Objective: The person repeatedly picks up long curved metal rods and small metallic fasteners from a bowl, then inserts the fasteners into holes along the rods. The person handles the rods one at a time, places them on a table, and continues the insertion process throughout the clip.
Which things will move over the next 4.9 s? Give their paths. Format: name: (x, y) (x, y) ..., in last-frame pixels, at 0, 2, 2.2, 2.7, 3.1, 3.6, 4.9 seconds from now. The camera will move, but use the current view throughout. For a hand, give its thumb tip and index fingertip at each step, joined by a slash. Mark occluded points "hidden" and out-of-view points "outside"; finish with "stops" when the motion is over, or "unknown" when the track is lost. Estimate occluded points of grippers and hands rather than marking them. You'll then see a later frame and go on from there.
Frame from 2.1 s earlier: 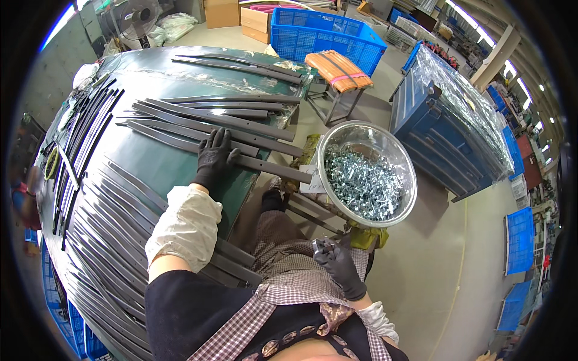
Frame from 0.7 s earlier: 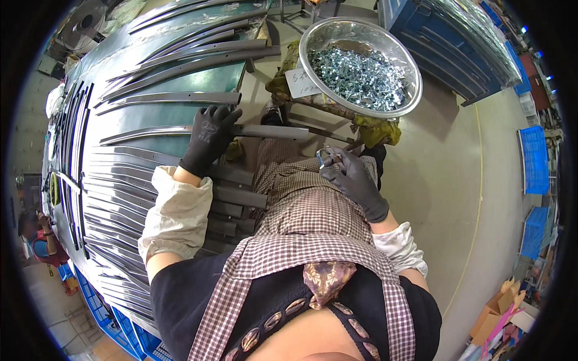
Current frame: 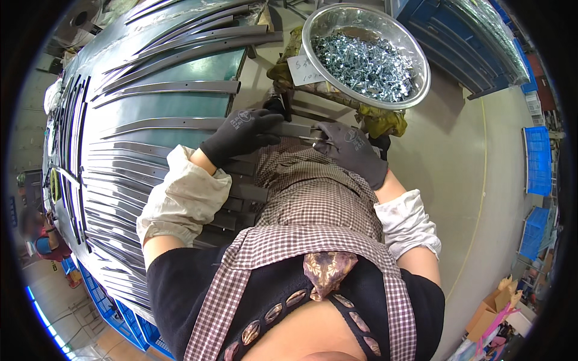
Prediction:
long curved dark metal rod: (208, 124) (160, 134) stops
long curved dark metal rod: (167, 87) (163, 86) (167, 88) (187, 97) stops
small silver fastener clip: hidden hidden hidden hidden hidden (387, 80) (299, 128)
left hand: (276, 141)/(283, 119) (207, 98)/(203, 81) (213, 98)/(211, 81) (247, 109)/(244, 89) (246, 108)/(245, 88) (248, 107)/(247, 87) (277, 141)/(291, 124)
right hand: (318, 145)/(320, 124) (370, 90)/(375, 81) (370, 90)/(373, 82) (372, 89)/(376, 89) (374, 98)/(374, 90) (383, 83)/(383, 78) (298, 142)/(297, 127)

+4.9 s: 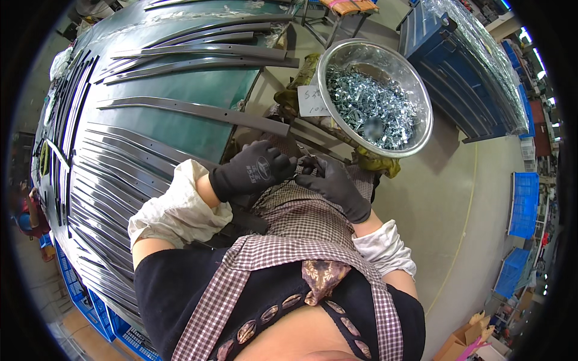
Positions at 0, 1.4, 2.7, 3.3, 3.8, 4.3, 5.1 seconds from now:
long curved dark metal rod: (192, 108) (199, 118) (200, 119) (201, 121) (200, 120) (200, 123) (195, 117)
small metal insertion tool: (308, 166) (312, 146) (320, 156) (315, 157) (311, 157) (309, 158) (339, 149)
small silver fastener clip: (298, 163) (302, 143) hidden hidden hidden hidden hidden
left hand: (275, 172)/(291, 158) (272, 148)/(283, 129) (277, 151)/(288, 135) (276, 152)/(286, 134) (273, 151)/(287, 133) (275, 151)/(282, 134) (265, 142)/(274, 121)
right hand: (296, 177)/(297, 161) (310, 151)/(316, 142) (321, 162)/(325, 160) (315, 162)/(319, 163) (315, 163)/(318, 174) (309, 166)/(314, 171) (341, 153)/(346, 154)

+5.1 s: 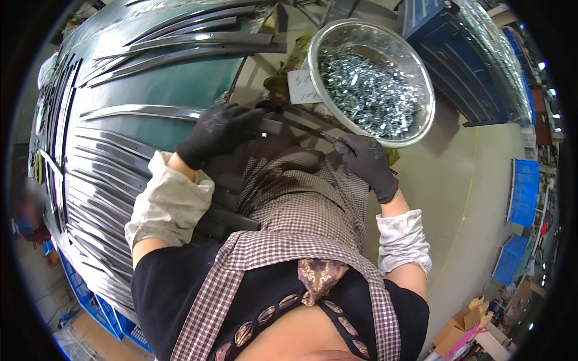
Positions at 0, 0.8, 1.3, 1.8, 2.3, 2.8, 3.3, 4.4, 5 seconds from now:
long curved dark metal rod: (181, 112) (150, 137) stops
long curved dark metal rod: (185, 56) (185, 56) (192, 76) (193, 98) (193, 106) (193, 106) (194, 106) (190, 107) (190, 107)
small metal insertion tool: (333, 139) (376, 108) (397, 94) (380, 129) (304, 180) (304, 171) (307, 144) (313, 134) (306, 142)
small silver fastener clip: hidden hidden (394, 88) (380, 118) (293, 172) (294, 161) (298, 140) hidden hidden
left hand: (253, 136)/(262, 112) (203, 73)/(200, 59) (229, 81)/(226, 68) (227, 108)/(223, 98) (279, 181)/(288, 166) (271, 176)/(294, 167) (260, 138)/(272, 110) (261, 126)/(273, 105) (264, 134)/(275, 113)
right hand: (335, 144)/(341, 144) (365, 91)/(371, 86) (386, 101)/(388, 101) (364, 135)/(363, 130) (299, 195)/(294, 181) (295, 193)/(290, 167) (306, 154)/(311, 133) (315, 143)/(317, 139) (311, 145)/(319, 144)

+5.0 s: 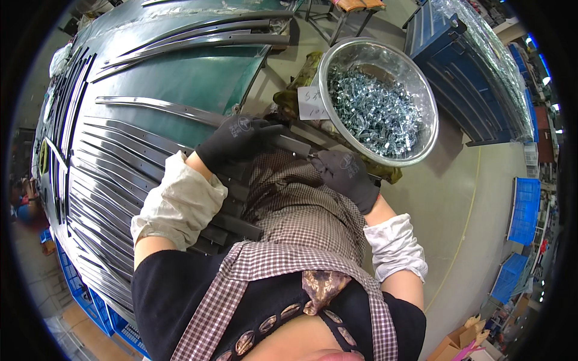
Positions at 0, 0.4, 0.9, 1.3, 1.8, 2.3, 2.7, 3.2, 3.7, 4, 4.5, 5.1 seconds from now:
long curved dark metal rod: (202, 116) (188, 110) (164, 131) stops
long curved dark metal rod: (199, 42) (199, 42) (199, 42) (191, 44) (191, 93) (189, 103) (190, 110) (199, 111) stops
small metal insertion tool: (312, 157) hidden hidden hidden hidden hidden hidden hidden hidden (314, 183) (314, 169) (317, 148)
small silver fastener clip: hidden hidden hidden hidden hidden hidden hidden hidden hidden (304, 177) (306, 155) (305, 139)
left hand: (272, 147)/(284, 127) (251, 129)/(257, 111) (201, 109)/(200, 99) (233, 59)/(231, 38) (238, 110)/(235, 103) (236, 116)/(240, 103) (243, 124)/(245, 112) (246, 126)/(247, 114) (292, 201)/(311, 181) (291, 208)/(314, 190) (281, 177)/(300, 164) (269, 135)/(283, 115)
right hand: (317, 161)/(324, 160) (369, 139)/(377, 131) (387, 128)/(392, 120) (389, 127)/(404, 115) (394, 117)/(401, 112) (388, 122)/(395, 107) (385, 125)/(391, 110) (377, 148)/(382, 144) (300, 184)/(304, 170) (301, 199)/(296, 194) (296, 190)/(302, 173) (310, 161)/(315, 145)

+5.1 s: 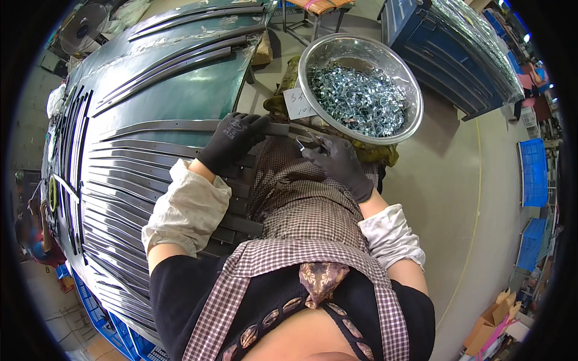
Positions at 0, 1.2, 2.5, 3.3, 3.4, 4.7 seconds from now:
long curved dark metal rod: (193, 125) (195, 129) (169, 151) stops
long curved dark metal rod: (163, 73) (163, 73) (163, 73) (166, 88) (168, 90) (203, 128)
long curved dark metal rod: (171, 61) (171, 61) (171, 61) (171, 77) (172, 79) (211, 101)
long curved dark metal rod: (182, 49) (182, 49) (182, 49) (187, 68) (190, 70) (229, 88)
small metal insertion tool: (307, 142) (304, 147) hidden hidden hidden (358, 152)
left hand: (261, 139)/(270, 117) (261, 144)/(273, 126) (212, 118)/(214, 97) (223, 71)/(212, 64) (224, 74)/(214, 68) (263, 138)/(267, 124)
right hand: (302, 154)/(304, 139) (311, 152)/(311, 150) (362, 118)/(368, 110) (381, 115)/(382, 111) (381, 114)/(382, 110) (353, 154)/(352, 136)

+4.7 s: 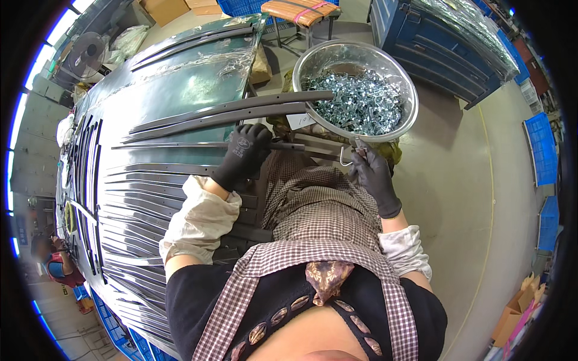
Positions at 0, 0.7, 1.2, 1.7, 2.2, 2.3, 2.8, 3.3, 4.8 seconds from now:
small metal insertion tool: (358, 153) (340, 161) (328, 171) (315, 182) (322, 169) (323, 162) (319, 158) (317, 151) (324, 152)
small silver fastener clip: (359, 143) (340, 151) (323, 165) (306, 178) (312, 161) (312, 155) (312, 154) hidden hidden
left hand: (267, 150)/(269, 136) (274, 158)/(275, 147) (301, 198)/(304, 190) (291, 201)/(300, 194) (289, 171)/(297, 148) (279, 160)/(284, 137) (278, 161)/(284, 142) (275, 155)/(282, 139) (278, 154)/(283, 137)
right hand: (353, 156)/(350, 138) (338, 166)/(334, 148) (314, 190)/(311, 158) (313, 201)/(309, 172) (319, 184)/(319, 162) (322, 174)/(325, 153) (312, 163)/(311, 147) (324, 153)/(324, 149) (332, 159)/(334, 156)

